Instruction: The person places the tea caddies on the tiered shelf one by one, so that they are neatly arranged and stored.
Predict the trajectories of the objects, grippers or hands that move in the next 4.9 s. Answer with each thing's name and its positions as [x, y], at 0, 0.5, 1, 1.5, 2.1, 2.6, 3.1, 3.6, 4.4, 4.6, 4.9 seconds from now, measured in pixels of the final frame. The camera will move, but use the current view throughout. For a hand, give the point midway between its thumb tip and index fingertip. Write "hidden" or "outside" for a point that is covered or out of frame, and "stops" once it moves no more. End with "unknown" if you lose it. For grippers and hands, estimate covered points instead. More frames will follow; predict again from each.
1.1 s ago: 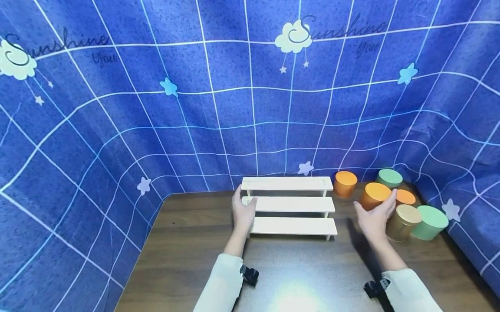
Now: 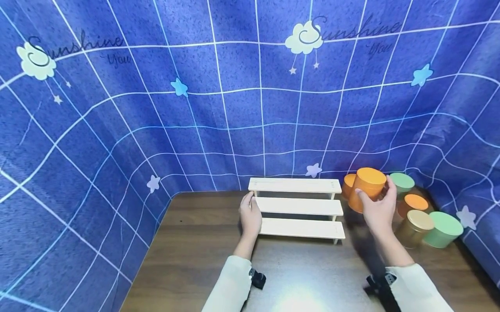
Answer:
tall orange tea caddy: [366, 189] [359, 179] [333, 179] [309, 180] [291, 179] [276, 176] [268, 169] stops
right hand: [367, 182] [359, 173] [332, 172] [308, 172] [289, 171] [273, 169] [265, 162] [263, 171] [265, 171] [273, 169] [292, 176]

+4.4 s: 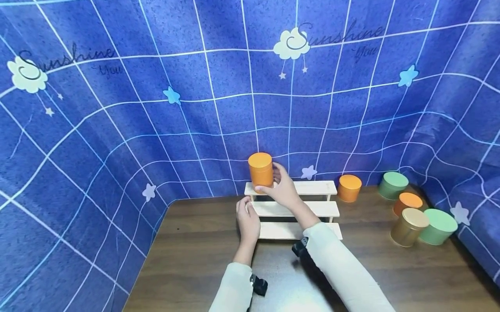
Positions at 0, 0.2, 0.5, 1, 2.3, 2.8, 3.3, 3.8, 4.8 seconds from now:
gold tea caddy: [409, 226] [409, 226] [409, 226] [409, 226] [409, 226] [404, 227] [393, 212] [381, 190] [335, 179]
right hand: [260, 175] [268, 172] [286, 179] [319, 183] [390, 213] [399, 213] [394, 194] [389, 176] [336, 167]

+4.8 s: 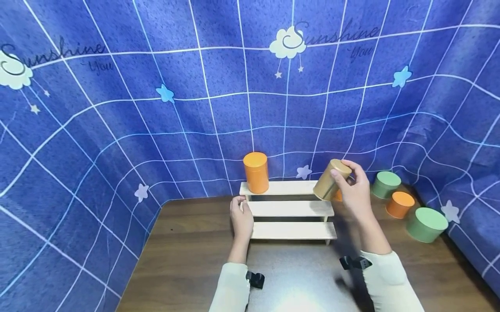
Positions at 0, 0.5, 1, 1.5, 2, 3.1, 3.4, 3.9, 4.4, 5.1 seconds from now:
gold tea caddy: [331, 179] [311, 182] [297, 179] [288, 172] [284, 172] stops
right hand: [332, 167] [309, 170] [292, 169] [282, 173] [277, 179] [280, 177] [294, 177] [340, 175] [380, 178] [404, 202]

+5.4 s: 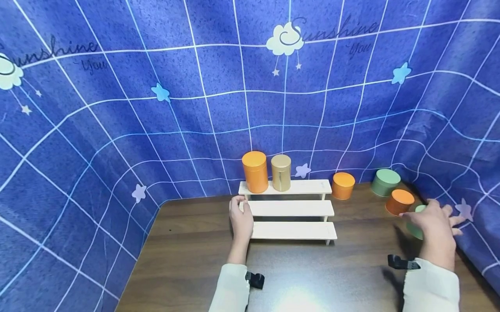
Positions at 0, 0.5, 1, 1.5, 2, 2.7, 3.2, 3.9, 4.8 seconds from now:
wide green tea caddy: [418, 223] [422, 224] [418, 203] [412, 193] [403, 185] [383, 180] [371, 177] [351, 176] [328, 180]
right hand: [411, 208] [418, 211] [423, 191] [414, 183] [404, 176] [382, 174] [369, 173] [353, 171] [327, 174]

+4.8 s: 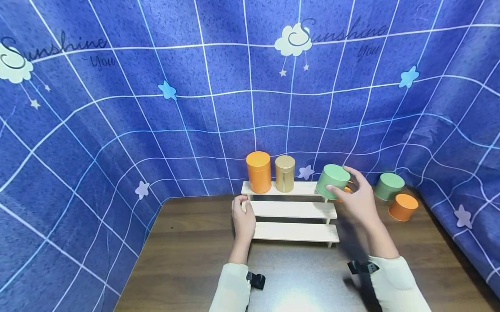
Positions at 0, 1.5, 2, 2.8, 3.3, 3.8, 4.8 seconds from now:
wide green tea caddy: [333, 182] [309, 180] stops
right hand: [331, 176] [306, 177] [305, 181] [307, 183] [319, 182] [346, 178] [346, 192]

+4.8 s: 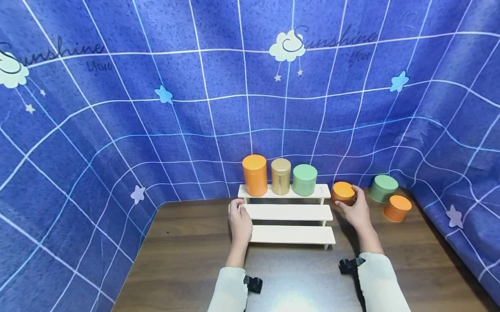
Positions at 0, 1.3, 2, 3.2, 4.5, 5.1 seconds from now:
short orange tea caddy: [342, 194] [349, 184] [343, 179] [317, 183] [279, 194] [269, 204]
right hand: [341, 194] [346, 180] [341, 173] [317, 178] [279, 193] [266, 202]

